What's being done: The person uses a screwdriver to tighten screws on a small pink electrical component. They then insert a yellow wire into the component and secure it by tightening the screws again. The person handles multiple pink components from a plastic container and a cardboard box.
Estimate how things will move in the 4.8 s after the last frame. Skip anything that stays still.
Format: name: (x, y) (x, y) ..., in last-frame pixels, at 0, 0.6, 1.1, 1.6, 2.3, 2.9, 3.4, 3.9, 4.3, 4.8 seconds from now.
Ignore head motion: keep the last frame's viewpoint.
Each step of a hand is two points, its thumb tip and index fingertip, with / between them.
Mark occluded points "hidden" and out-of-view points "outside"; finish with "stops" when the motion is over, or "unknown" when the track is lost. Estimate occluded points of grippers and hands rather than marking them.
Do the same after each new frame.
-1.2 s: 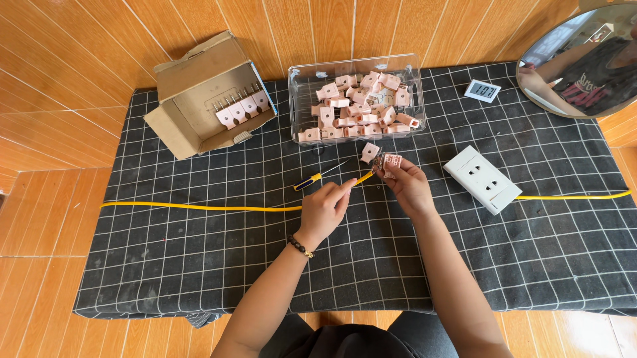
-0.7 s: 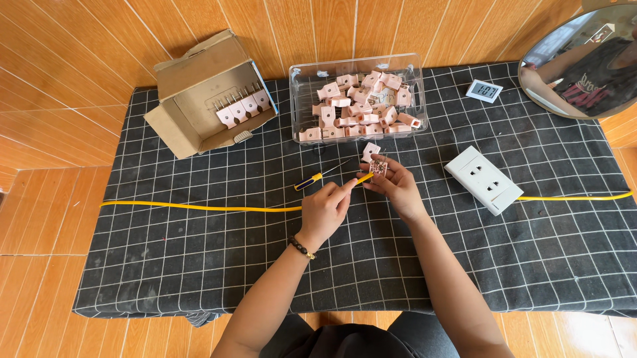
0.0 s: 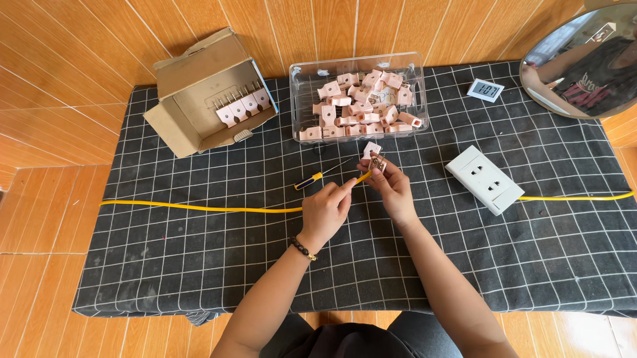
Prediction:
open pink plug housing: (377, 164) (378, 165) (381, 165) (378, 166) (358, 179) (354, 188) (353, 187) (356, 178) (360, 176) (363, 176)
right hand: (375, 169)/(370, 154) (380, 167)/(372, 155) (382, 166)/(374, 153) (377, 167)/(370, 156) (354, 184)/(352, 174) (347, 193)/(345, 181) (346, 191)/(344, 178) (352, 183)/(350, 172) (356, 178)/(355, 165) (357, 177)/(359, 165)

